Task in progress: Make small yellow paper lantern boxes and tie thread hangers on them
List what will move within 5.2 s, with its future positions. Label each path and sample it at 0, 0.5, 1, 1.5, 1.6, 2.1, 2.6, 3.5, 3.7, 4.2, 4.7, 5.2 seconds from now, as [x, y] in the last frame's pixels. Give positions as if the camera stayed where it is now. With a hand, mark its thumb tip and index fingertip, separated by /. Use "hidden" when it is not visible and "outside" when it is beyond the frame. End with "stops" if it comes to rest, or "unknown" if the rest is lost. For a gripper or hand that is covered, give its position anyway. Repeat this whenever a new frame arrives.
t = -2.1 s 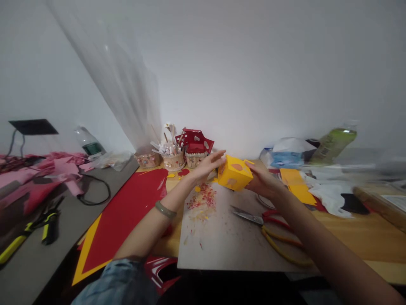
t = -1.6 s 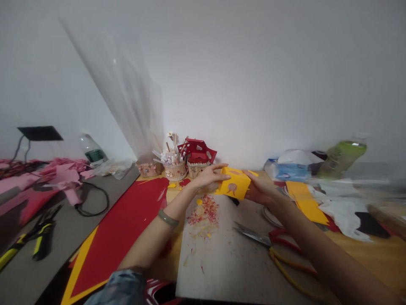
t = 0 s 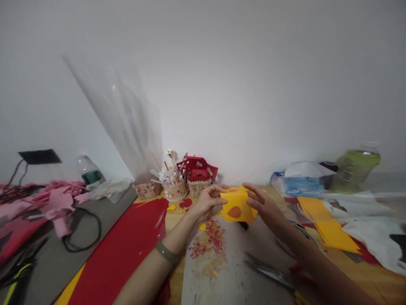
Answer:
yellow paper lantern box: [237, 204] [237, 201] [238, 197] [243, 195] [244, 195] [245, 199] [247, 197] [250, 194] stops
left hand: [229, 202]/[224, 194] [229, 205]/[226, 198] [234, 210]/[223, 207] [239, 209]/[241, 206] [238, 209]/[239, 181] [238, 208]/[243, 184] [238, 211]/[248, 199] [244, 212]/[248, 223] [244, 213]/[245, 226] [245, 212]/[248, 222] [241, 213]/[250, 224] [242, 214]/[246, 194]
right hand: [244, 198]/[241, 186] [241, 203]/[241, 186] [243, 208]/[244, 191] [248, 211]/[254, 194] [249, 209]/[254, 195] [252, 207]/[251, 186] [251, 207]/[252, 193] [257, 213]/[263, 213] [257, 215]/[263, 214] [255, 216]/[260, 214] [253, 216]/[260, 217] [256, 212]/[264, 212]

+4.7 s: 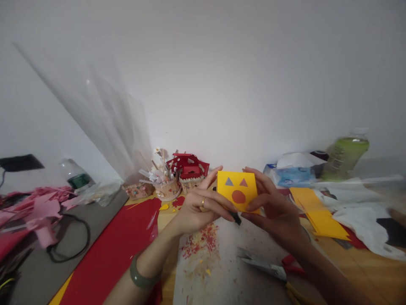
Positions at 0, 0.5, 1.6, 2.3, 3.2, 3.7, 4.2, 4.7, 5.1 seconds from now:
yellow paper lantern box: [237, 191] [237, 188] [236, 191] [240, 188] [229, 190] [240, 192] [244, 198] [242, 200] [242, 201]
left hand: [228, 211]/[237, 223] [230, 212]/[233, 191] [230, 214]/[233, 210] [224, 200]/[228, 206] [233, 209]/[218, 199] [236, 211]/[227, 197] [235, 219]/[231, 199] [231, 219]/[233, 199] [232, 220]/[234, 197]
right hand: [242, 213]/[248, 213] [244, 208]/[253, 208] [242, 209]/[249, 210] [244, 206]/[247, 210] [231, 209]/[231, 208] [238, 204]/[245, 180] [240, 214]/[241, 184] [238, 216]/[239, 183] [238, 217]/[238, 184]

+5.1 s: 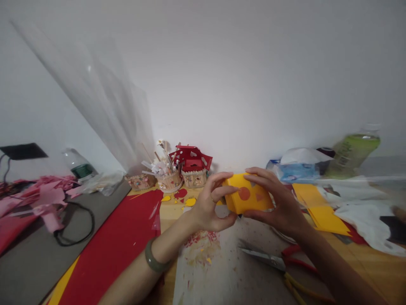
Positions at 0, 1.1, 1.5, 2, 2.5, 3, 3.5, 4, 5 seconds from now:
yellow paper lantern box: [247, 194] [244, 204] [241, 192] [217, 172] [221, 176] [235, 190] stops
left hand: [236, 212]/[240, 189] [241, 202]/[240, 184] [227, 183]/[225, 177] [201, 170]/[211, 166] [206, 176]/[215, 171] [218, 186]/[229, 184] [218, 187]/[227, 184] [218, 187]/[228, 186] [217, 185]/[226, 182]
right hand: [242, 209]/[244, 176] [238, 190]/[235, 187] [266, 169]/[249, 173] [254, 176]/[243, 175] [241, 186]/[245, 172] [245, 186]/[247, 182] [243, 188]/[244, 182] [242, 188]/[244, 182] [261, 183]/[250, 179]

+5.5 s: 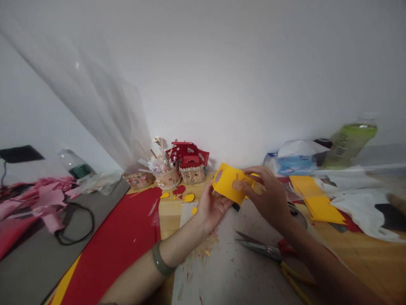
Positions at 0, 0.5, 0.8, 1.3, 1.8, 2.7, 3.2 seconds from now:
yellow paper lantern box: [230, 183] [230, 184] [231, 185] [209, 175] [207, 176] [225, 196] [220, 238]
left hand: [215, 182]/[222, 179] [216, 182]/[223, 180] [215, 182]/[224, 179] [207, 175]/[216, 170] [207, 178]/[214, 171] [211, 200]/[208, 185] [221, 272]/[217, 246]
right hand: [241, 180]/[243, 174] [240, 181]/[243, 175] [243, 179]/[243, 176] [254, 173]/[249, 173] [251, 176]/[246, 178] [260, 166]/[253, 167] [296, 287]/[281, 264]

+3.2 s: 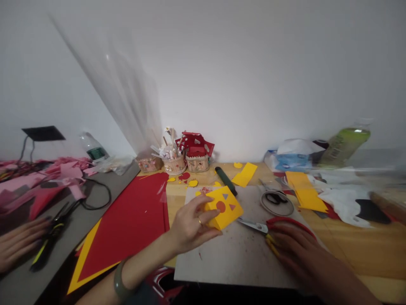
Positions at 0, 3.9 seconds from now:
yellow paper lantern box: [220, 208] [230, 208]
left hand: [219, 231]/[218, 212] [220, 191]/[219, 196]

